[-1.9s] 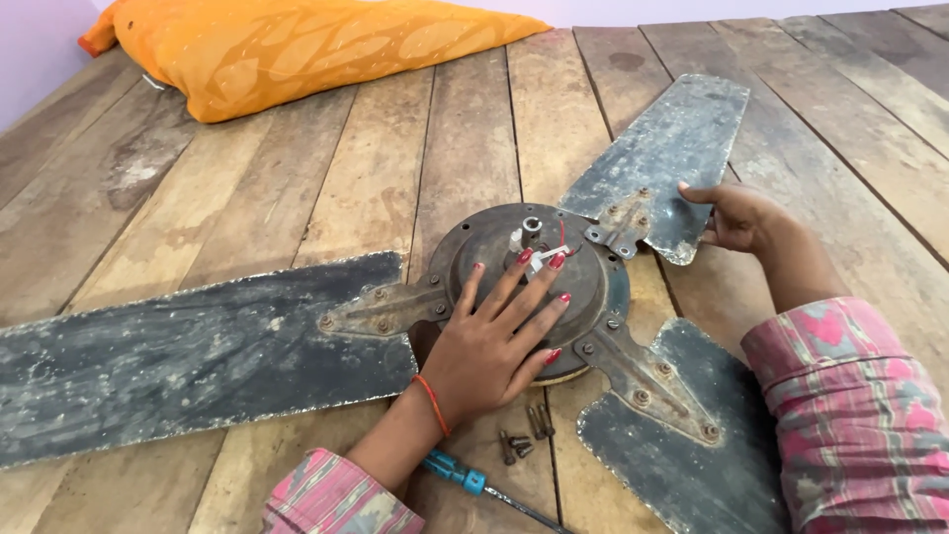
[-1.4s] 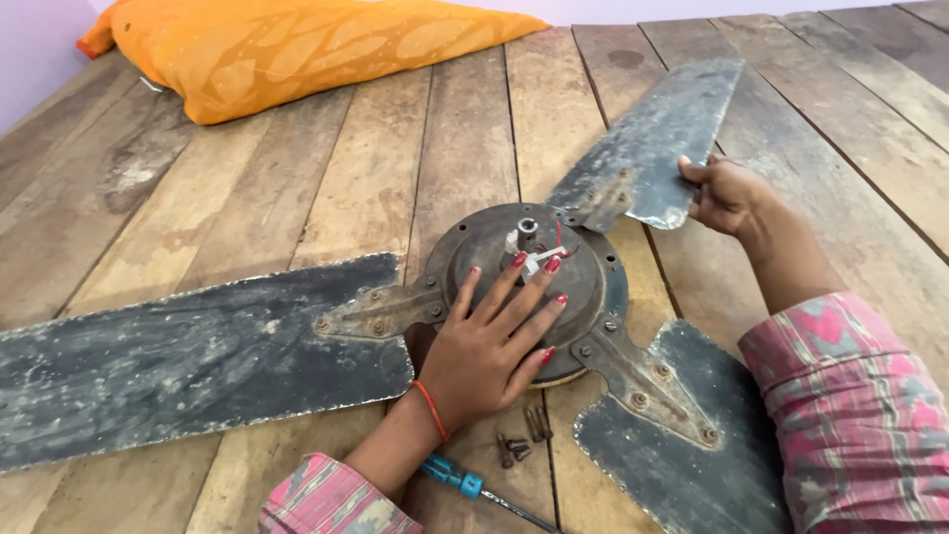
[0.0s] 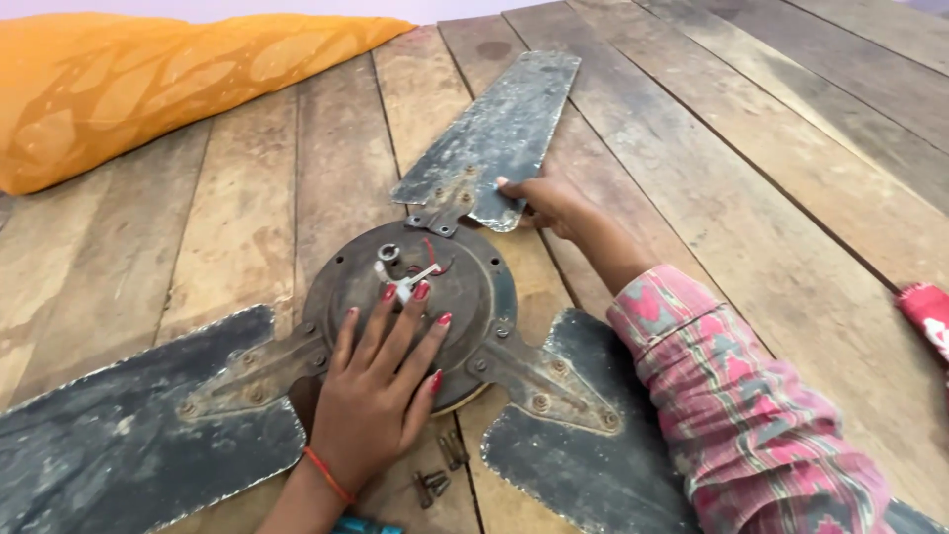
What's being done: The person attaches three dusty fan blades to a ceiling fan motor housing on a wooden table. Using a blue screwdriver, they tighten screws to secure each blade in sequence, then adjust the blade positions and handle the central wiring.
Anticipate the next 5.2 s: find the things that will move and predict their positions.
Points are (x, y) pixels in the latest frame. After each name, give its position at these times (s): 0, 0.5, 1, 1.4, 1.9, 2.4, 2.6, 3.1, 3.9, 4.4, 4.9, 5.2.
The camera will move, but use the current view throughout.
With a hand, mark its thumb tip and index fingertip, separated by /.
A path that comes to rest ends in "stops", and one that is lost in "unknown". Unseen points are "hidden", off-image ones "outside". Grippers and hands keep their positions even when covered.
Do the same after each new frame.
dusty dark fan blade with bracket: (497, 136) (486, 141) (471, 130) (452, 134) (442, 142) (427, 177) (427, 177) (427, 177) (427, 177) (427, 177) (446, 130) (449, 136)
short metal screw: (440, 487) (440, 487) (440, 487) (440, 487) (440, 487) (440, 487) (440, 487) hidden hidden hidden (428, 235) (427, 240)
left hand: (432, 376)/(443, 321) (386, 283)/(379, 222) (390, 177)/(385, 182) (410, 194)/(387, 168) (365, 202)/(356, 177) (346, 345)/(330, 302) (373, 429)/(360, 380) (385, 485)/(392, 447) (362, 434)/(366, 403) (361, 179)/(342, 158) (404, 157)/(397, 167) (415, 172)/(391, 186)
right hand: (499, 184)/(508, 173) (492, 187)/(504, 162) (496, 168)/(505, 144) (491, 177)/(487, 155) (477, 180)/(505, 127) (427, 246)/(433, 214) (430, 280)/(442, 261) (444, 521)/(437, 517) (459, 510)/(429, 492) (459, 429)/(423, 443) (442, 214)/(433, 216) (445, 232)/(433, 230)

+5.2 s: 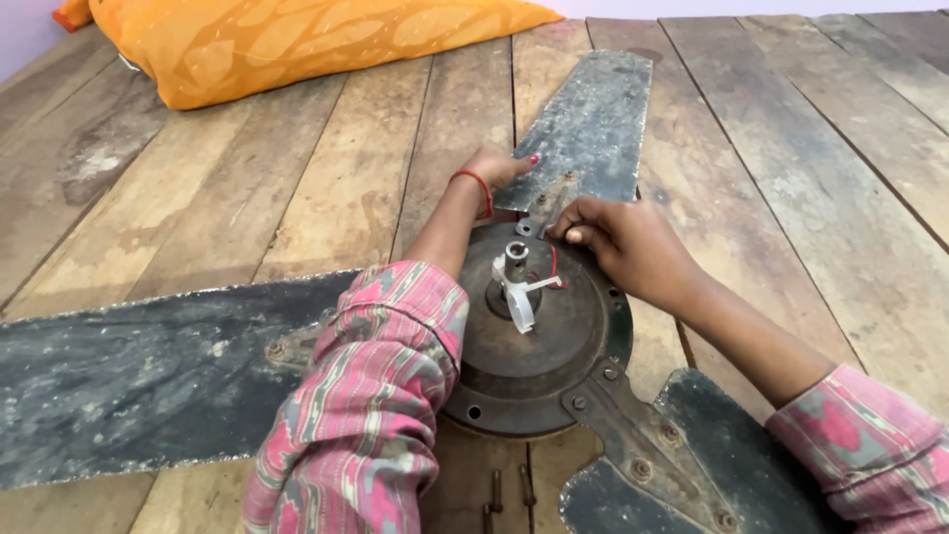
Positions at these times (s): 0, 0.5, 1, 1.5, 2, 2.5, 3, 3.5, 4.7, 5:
dusty dark fan blade with bracket: (589, 129) (561, 130) (563, 133) (540, 111) (561, 93) stops
short metal screw: (550, 234) (554, 236) (559, 238) (566, 230) (591, 231) (563, 216) (554, 228) (555, 231) hidden hidden
left hand: (537, 160)/(507, 169) (505, 161)/(490, 168) (518, 162)/(499, 179) (497, 139)/(483, 162) (503, 131)/(491, 162) stops
right hand: (573, 230)/(560, 225) (575, 237)/(565, 228) (577, 242)/(566, 233) (590, 232)/(572, 221) (614, 218)/(603, 215) (572, 223)/(564, 210) (560, 231)/(553, 215) (564, 233)/(557, 220) (543, 230)/(563, 225) (547, 231)/(569, 224)

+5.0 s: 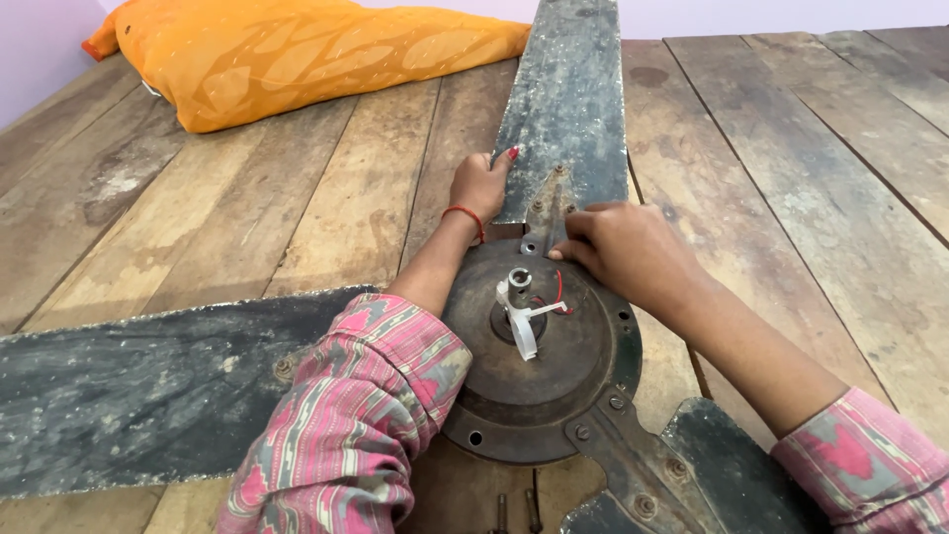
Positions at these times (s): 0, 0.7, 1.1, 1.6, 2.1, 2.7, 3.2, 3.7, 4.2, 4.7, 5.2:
right hand: (555, 250)/(578, 243) (575, 253)/(561, 244) (576, 249)/(569, 244) (577, 249)/(567, 247) (563, 244)/(572, 240) (561, 245)/(564, 238) (559, 247)/(576, 244) (542, 250)/(575, 253) (566, 252)/(562, 243) (569, 247)/(555, 238) (539, 242)/(575, 251)

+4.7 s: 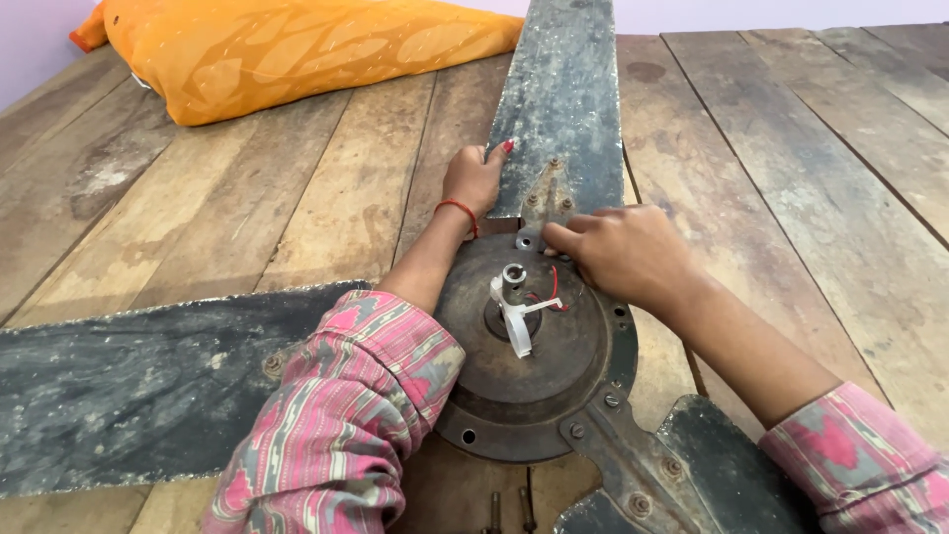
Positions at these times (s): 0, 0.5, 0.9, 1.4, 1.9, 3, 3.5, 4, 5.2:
left hand: (509, 144)/(494, 177) (509, 145)/(491, 179) (513, 146)/(494, 180) (513, 144)/(492, 177) (510, 145)/(491, 179) (510, 144)/(489, 180) (509, 145)/(490, 177) (508, 145)/(491, 164) (510, 143)/(492, 156)
right hand: (566, 244)/(552, 236) (536, 240)/(572, 249) (563, 246)/(563, 232) (555, 245)/(572, 236) (544, 245)/(578, 248) (546, 246)/(576, 242) (555, 248)/(571, 233) (538, 245)/(568, 240) (550, 242)/(560, 230)

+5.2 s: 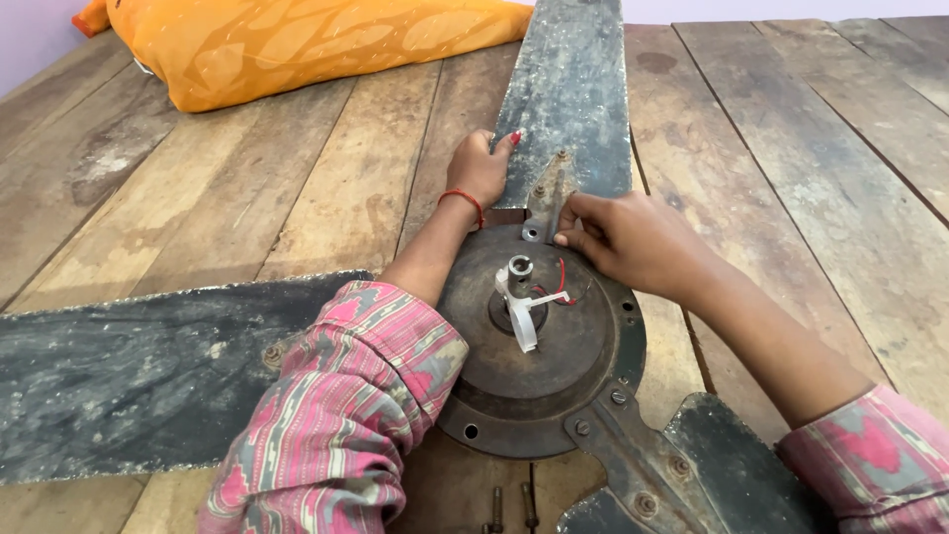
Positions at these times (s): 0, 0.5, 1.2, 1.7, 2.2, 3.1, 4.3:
dusty dark fan blade with bracket: (568, 93) (568, 94) (569, 95) (569, 94) (567, 97) (562, 123) (547, 148)
left hand: (517, 134)/(498, 148) (516, 137)/(499, 152) (517, 137)/(500, 153) (515, 136)/(499, 152) (516, 138)/(499, 155) (516, 158)/(489, 173) (541, 257)/(565, 279)

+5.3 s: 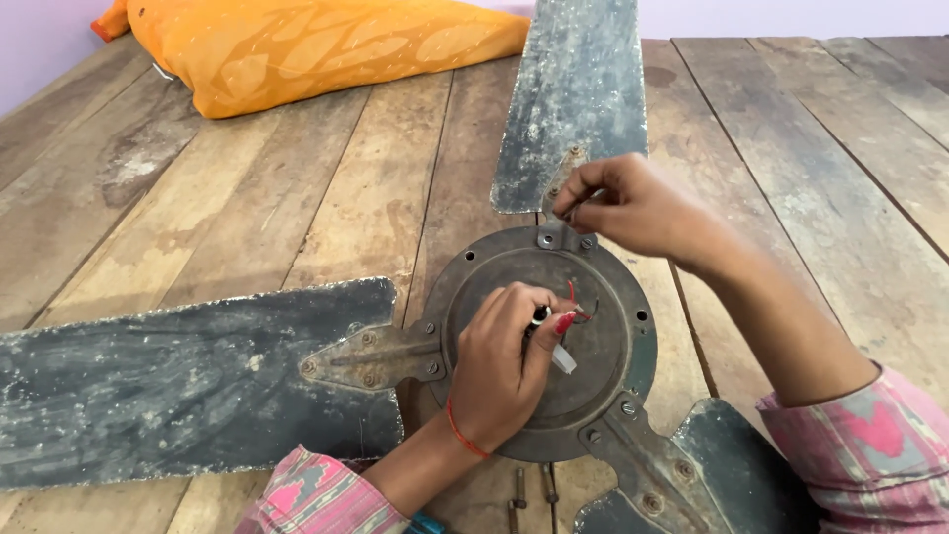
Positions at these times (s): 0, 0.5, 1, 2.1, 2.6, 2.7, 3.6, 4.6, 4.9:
dusty dark fan blade with bracket: (578, 98) (577, 97) (579, 100) (604, 104) (610, 98) (609, 97) stops
short metal screw: hidden hidden (651, 145) (654, 152) (542, 205) (542, 226) (547, 230) stops
right hand: (572, 217)/(560, 215) (594, 171)/(597, 176) (660, 133)/(652, 149) (662, 145)/(650, 156) (554, 196)/(547, 196) (546, 222)/(540, 213) (548, 237)/(544, 223) (561, 239)/(551, 225) (556, 239)/(556, 228)

